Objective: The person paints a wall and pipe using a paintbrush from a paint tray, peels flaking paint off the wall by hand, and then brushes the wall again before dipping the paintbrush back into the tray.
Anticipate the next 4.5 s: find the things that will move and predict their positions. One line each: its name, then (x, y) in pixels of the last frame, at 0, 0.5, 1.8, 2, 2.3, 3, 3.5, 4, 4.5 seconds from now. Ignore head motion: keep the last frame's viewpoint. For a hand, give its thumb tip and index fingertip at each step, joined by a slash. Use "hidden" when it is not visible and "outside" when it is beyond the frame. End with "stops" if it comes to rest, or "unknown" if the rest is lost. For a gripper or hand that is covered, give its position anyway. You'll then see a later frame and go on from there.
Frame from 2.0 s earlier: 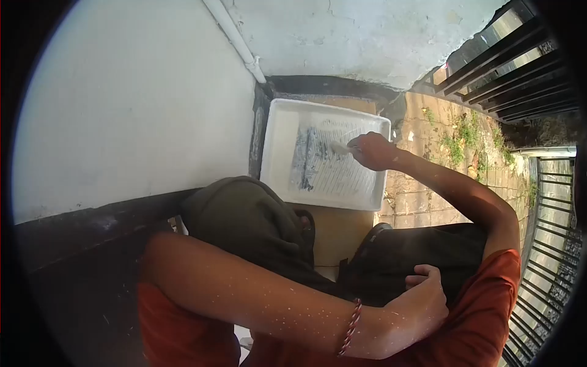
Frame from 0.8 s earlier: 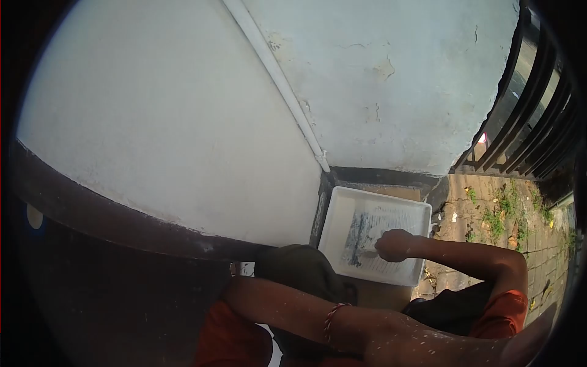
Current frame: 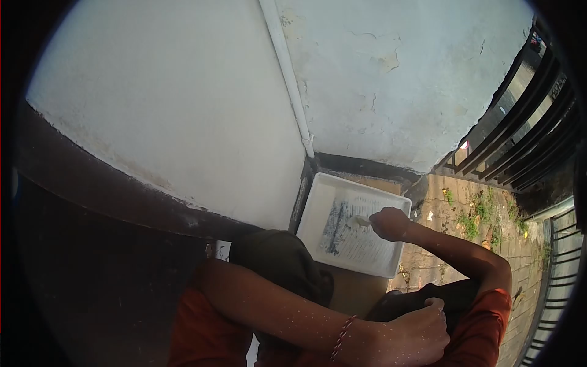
white-handled paintbrush: (367, 222) (380, 229) (389, 219) (388, 218) (369, 180) outside outside outside (324, 94)
left hand: (421, 354)/(410, 348) (399, 352)/(398, 344) (391, 318)/(388, 310) (396, 311)/(393, 304) (410, 284)/(411, 274) (404, 297)/(404, 287) (407, 298)/(411, 287) (399, 295)/(399, 286) (405, 296)/(405, 288)
right hand: (375, 225)/(379, 226) (387, 229)/(391, 228) (394, 217)/(397, 215) (393, 214)/(396, 214) (380, 179)/(382, 177) outside (353, 13)/(342, 2) outside (342, 107)/(335, 97)

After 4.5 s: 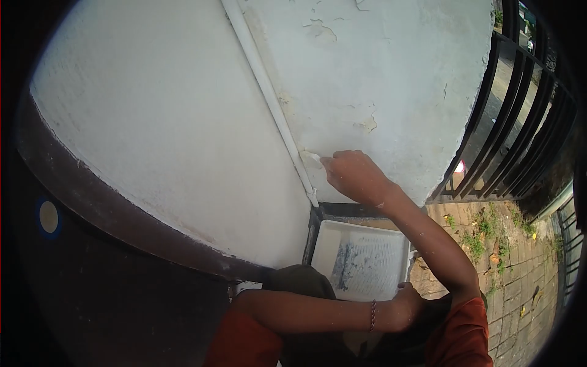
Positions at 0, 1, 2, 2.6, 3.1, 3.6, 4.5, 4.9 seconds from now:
white-handled paintbrush: (316, 161) (311, 156) (316, 158) (319, 190) (315, 185) (301, 123) (286, 70) (285, 150)
right hand: (331, 170)/(326, 162) (334, 177)/(327, 160) (332, 188)/(327, 171) (328, 211)/(321, 196) (327, 196)/(323, 185) (319, 124)/(324, 119) (310, 86)/(314, 78) (308, 161)/(303, 147)

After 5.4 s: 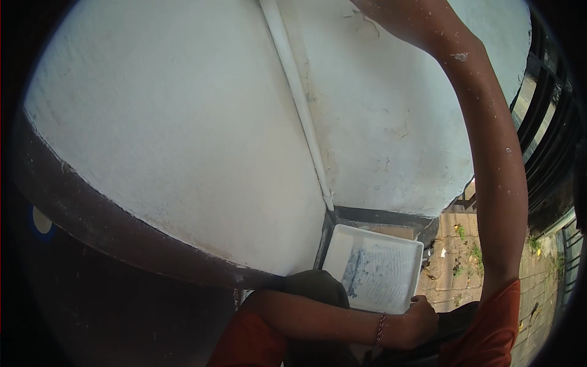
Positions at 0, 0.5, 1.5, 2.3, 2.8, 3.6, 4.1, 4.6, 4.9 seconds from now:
white-handled paintbrush: (318, 155) (322, 158) (328, 188) (331, 167) (338, 218) (338, 224) (333, 216) (330, 174) (333, 219)
left hand: (419, 330)/(415, 324) (413, 334)/(412, 327) (417, 332)/(415, 323) (406, 331)/(403, 325) (403, 331)/(400, 324) (403, 337)/(401, 331) (398, 337)/(396, 330) (400, 343)/(399, 337) (400, 346)/(398, 338)
right hand: outside (351, 169)/(339, 155) (346, 204)/(340, 189) (357, 187)/(346, 174) (357, 227)/(349, 218) (346, 230)/(345, 226) (339, 225)/(337, 221) (343, 190)/(343, 186) (345, 221)/(342, 223)

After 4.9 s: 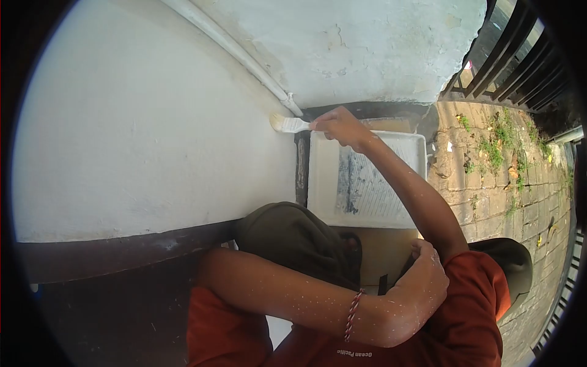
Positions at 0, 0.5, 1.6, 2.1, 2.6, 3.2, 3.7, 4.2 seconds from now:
white-handled paintbrush: (297, 125) (227, 28) outside (396, 9) outside outside outside (358, 14)
left hand: (415, 285)/(412, 271) (405, 291)/(403, 277) (417, 281)/(413, 272) (420, 277)/(420, 267) (416, 285)/(419, 272) (419, 282)/(419, 273) (419, 285)/(417, 276) (417, 287)/(413, 279)
right hand: (313, 124)/(312, 127) (257, 34)/(258, 36) outside (436, 48)/(427, 27) (417, 47)/(388, 6) (422, 40)/outside (411, 32)/outside (413, 60)/(389, 16)

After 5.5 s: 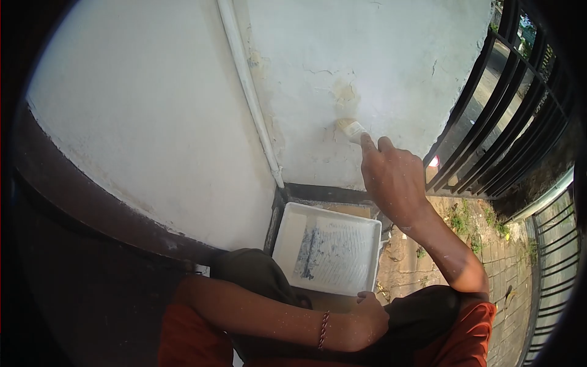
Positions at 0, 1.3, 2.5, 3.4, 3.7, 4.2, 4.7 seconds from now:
white-handled paintbrush: (357, 133) (331, 20) outside outside (487, 4) (495, 6) (501, 5)
left hand: (361, 327)/(358, 321) (358, 327)/(356, 318) (366, 319)/(364, 307) unknown
right hand: (375, 159)/(371, 137) (357, 59)/(351, 27) (452, 22)/(452, 7) unknown

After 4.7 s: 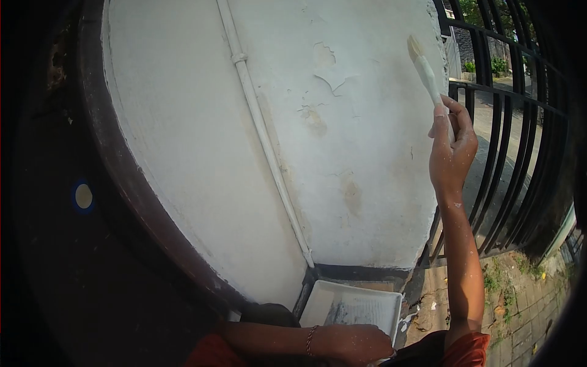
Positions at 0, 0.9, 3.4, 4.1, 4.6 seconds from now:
white-handled paintbrush: (428, 77) (462, 72) (459, 82) (482, 73) (482, 71)
left hand: outside/(377, 357) outside/(222, 326) unknown
right hand: (438, 106)/(439, 101) (470, 98)/(469, 98) (473, 106)/(471, 108) (496, 99)/(490, 98) (497, 101)/(492, 99)

